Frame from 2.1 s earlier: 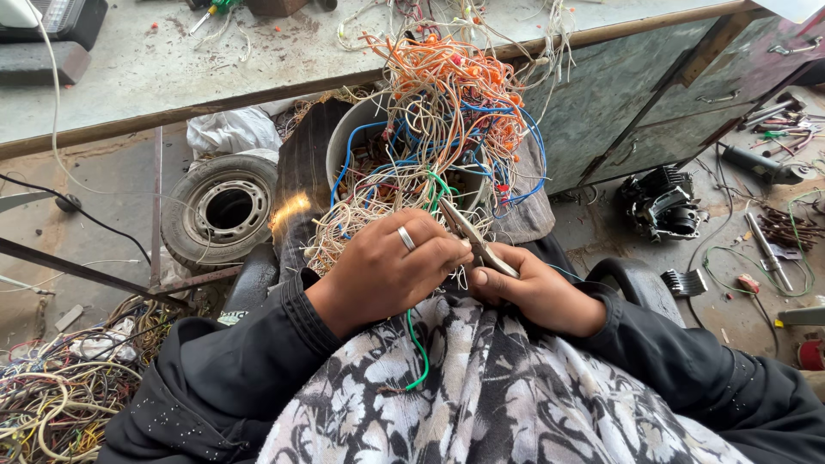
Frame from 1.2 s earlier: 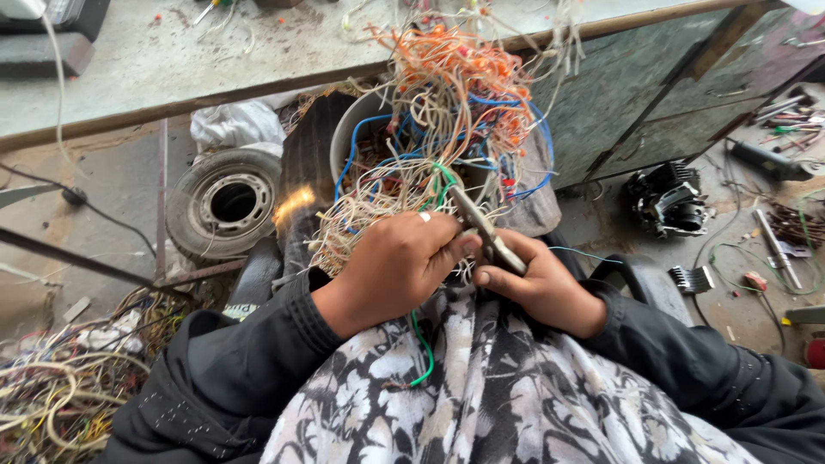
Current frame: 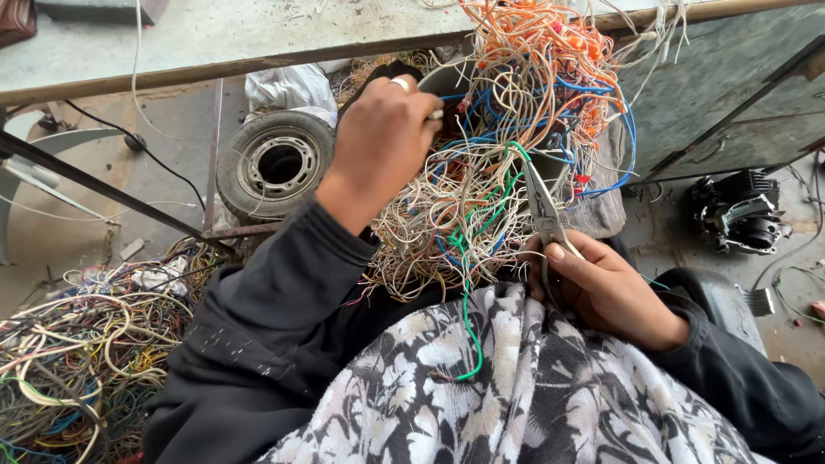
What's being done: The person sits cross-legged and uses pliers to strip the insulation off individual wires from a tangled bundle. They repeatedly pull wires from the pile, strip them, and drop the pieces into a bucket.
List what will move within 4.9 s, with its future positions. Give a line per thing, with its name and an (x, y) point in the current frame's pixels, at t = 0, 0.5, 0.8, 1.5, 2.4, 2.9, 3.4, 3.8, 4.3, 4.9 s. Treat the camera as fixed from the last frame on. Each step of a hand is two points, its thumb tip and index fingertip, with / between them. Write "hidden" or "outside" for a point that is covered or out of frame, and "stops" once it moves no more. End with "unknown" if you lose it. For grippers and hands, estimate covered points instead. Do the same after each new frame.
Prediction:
metal needle-nose pliers: (547, 222) (540, 223) (552, 221) (523, 218) (513, 219) (520, 226) (531, 213) (518, 228) (497, 288) (503, 310)
left hand: (440, 121)/(440, 102) (457, 110)/(450, 95) (445, 83)/(443, 75) (495, 208)/(489, 206) (494, 223)/(487, 212) (502, 216)/(484, 211) (419, 89)/(406, 83) (444, 82)/(447, 47) (532, 151)/(558, 122) (554, 197)/(580, 170)
right hand: (558, 249)/(530, 248) (550, 258)/(515, 243) (558, 257)/(520, 230) (536, 253)/(512, 226) (518, 255)/(500, 223) (505, 265)/(508, 247) (543, 241)/(536, 231) (538, 262)/(522, 252) (517, 318)/(523, 303) (525, 335)/(533, 311)

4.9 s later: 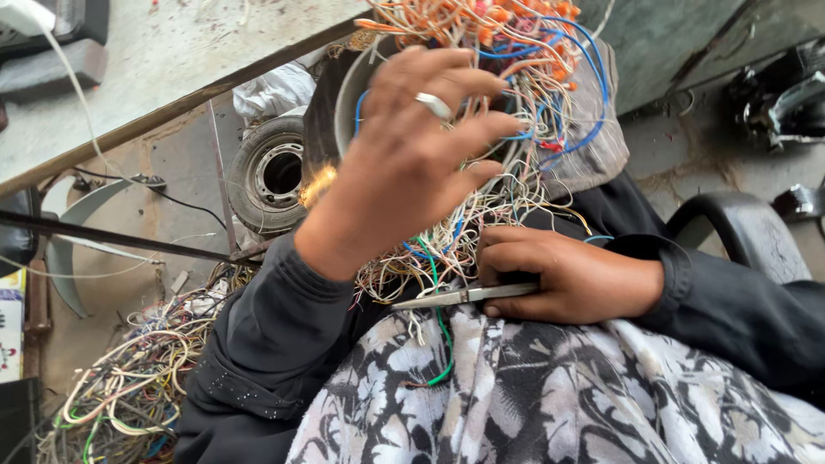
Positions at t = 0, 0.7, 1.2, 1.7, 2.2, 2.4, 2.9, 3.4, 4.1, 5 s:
metal needle-nose pliers: (464, 296) (480, 299) (496, 300) (700, 147) (692, 126) (691, 118) (589, 151) (553, 173) (501, 190) (519, 186)
tangled bundle of orange, white and blue wires: (496, 110) (499, 82) (473, 104) (457, 110) (464, 99) (485, 100) (463, 108) (461, 100) (450, 94) (464, 91)
left hand: (483, 169)/(498, 135) (556, 86)/(569, 79) (549, 114)/(560, 110) (542, 194)/(533, 187) (562, 167)/(554, 164) (525, 100)/(547, 93) (430, 129)/(450, 96) (403, 140)/(407, 117) (391, 164)/(383, 156) (412, 152)/(412, 140)
right hand: (491, 318)/(497, 291) (509, 318)/(513, 292) (536, 319)/(528, 285) (693, 196)/(673, 160) (697, 170)/(699, 155) (703, 160)/(696, 142) (607, 186)/(601, 177) (573, 207)/(548, 180) (532, 211)/(490, 210) (558, 213)/(519, 203)

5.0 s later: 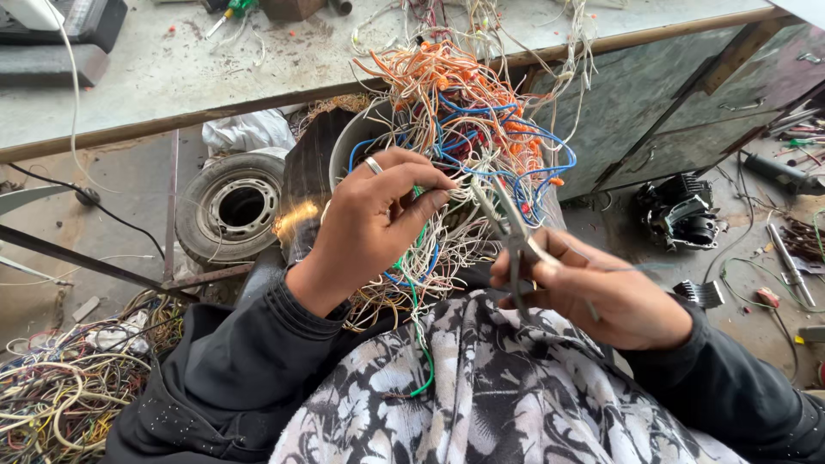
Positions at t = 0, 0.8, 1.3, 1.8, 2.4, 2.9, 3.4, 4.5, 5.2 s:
metal needle-nose pliers: (517, 237) (504, 251) (508, 240) (506, 240) (503, 238) (505, 245) (494, 242) (501, 243) (525, 215)
tangled bundle of orange, white and blue wires: (464, 157) (436, 161) (438, 157) (435, 160) (437, 162) (440, 162) (444, 161) (442, 161) (437, 163)
left hand: (443, 196)/(443, 186) (443, 199)/(453, 181) (457, 212)/(459, 195) (468, 233)/(473, 216) (471, 241)/(479, 226) (474, 249)/(483, 235) (465, 240)/(477, 228) (472, 241)/(476, 226) (439, 209)/(452, 192)
right hand: (548, 262)/(514, 252) (528, 274)/(494, 264) (533, 264)/(500, 254) (522, 270)/(497, 253) (520, 259)/(499, 256) (498, 282)/(497, 285) (507, 264)/(492, 257) (511, 260)/(497, 257) (540, 244)/(519, 232)

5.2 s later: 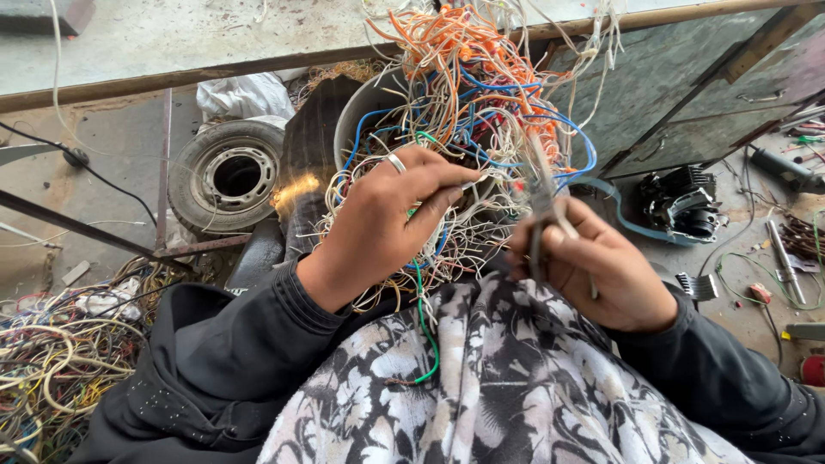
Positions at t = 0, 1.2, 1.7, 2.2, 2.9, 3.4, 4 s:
metal needle-nose pliers: (543, 201) (495, 234) (496, 229) (503, 230) (489, 250) (481, 262) (481, 328)
tangled bundle of orange, white and blue wires: (460, 139) (482, 141) (484, 144) (465, 143) (470, 150) (470, 150) (524, 141)
left hand: (456, 190)/(471, 172) (469, 220)/(471, 206) (487, 241)/(490, 227) (487, 240)/(496, 228) (371, 102)/(366, 92) (462, 167)/(480, 149) (536, 177)/(536, 168)
right hand: (557, 232)/(534, 219) (510, 266)/(486, 237) (506, 260)/(485, 247) (514, 247)/(495, 255) (501, 284)/(481, 277) (502, 295)/(488, 289) (511, 351)/(503, 339)

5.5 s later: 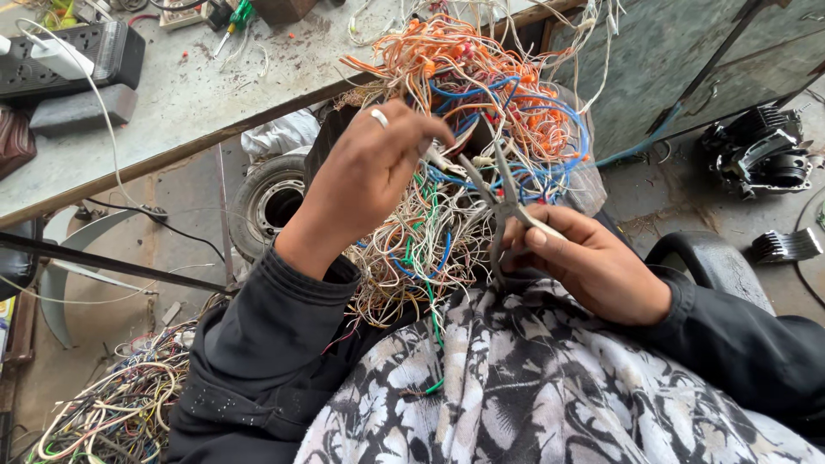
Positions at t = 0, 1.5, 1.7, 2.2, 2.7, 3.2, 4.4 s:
metal needle-nose pliers: (508, 209) (514, 198) (506, 205) (486, 222) (497, 217) (512, 215) (505, 214)
tangled bundle of orange, white and blue wires: (458, 155) (411, 165) (412, 164) (424, 155) (415, 155) stops
left hand: (423, 139)/(443, 132) (379, 164)/(379, 148) (379, 157)/(379, 141) (423, 190)/(423, 170) (436, 194)/(430, 179) (468, 230)/(472, 208) (472, 238)/(477, 220)
right hand: (539, 234)/(511, 235) (546, 221)/(521, 222) (538, 229)/(510, 228) (514, 249)/(475, 236) (524, 243)/(484, 235) (525, 252)/(501, 229) (531, 239)/(500, 237)

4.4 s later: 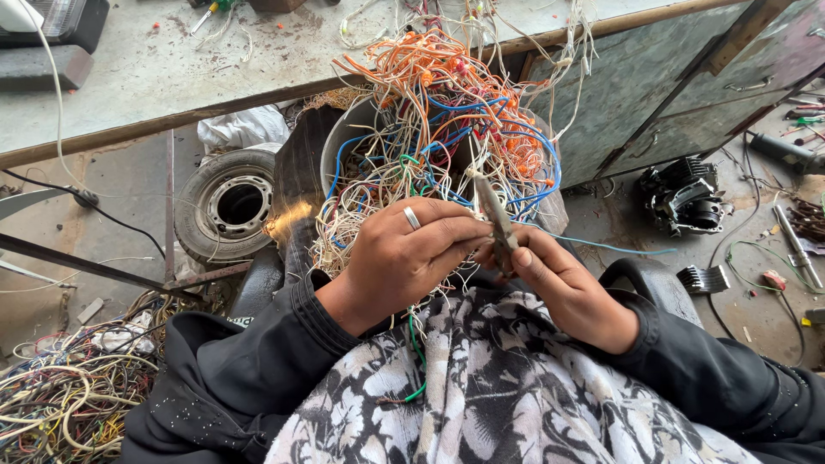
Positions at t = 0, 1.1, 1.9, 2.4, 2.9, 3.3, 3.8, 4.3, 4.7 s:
metal needle-nose pliers: (500, 226) (502, 232) (501, 230) (503, 239) (510, 225) (503, 233) (598, 215) (528, 203) (529, 208)
left hand: (476, 246)/(485, 228) (476, 234)/(480, 221) (476, 240)/(477, 223) (478, 250)/(481, 233) (448, 197)/(445, 188) (433, 184)/(433, 179) (452, 231)/(464, 217) (476, 273)/(491, 254) (463, 233)/(463, 218)
right hand: (524, 252)/(493, 248) (520, 251)/(494, 243) (509, 264)/(500, 254) (495, 275)/(485, 261) (515, 248)/(505, 235) (514, 253)/(502, 250) (568, 255)/(594, 214) (511, 249)/(532, 187) (513, 246)/(535, 194)

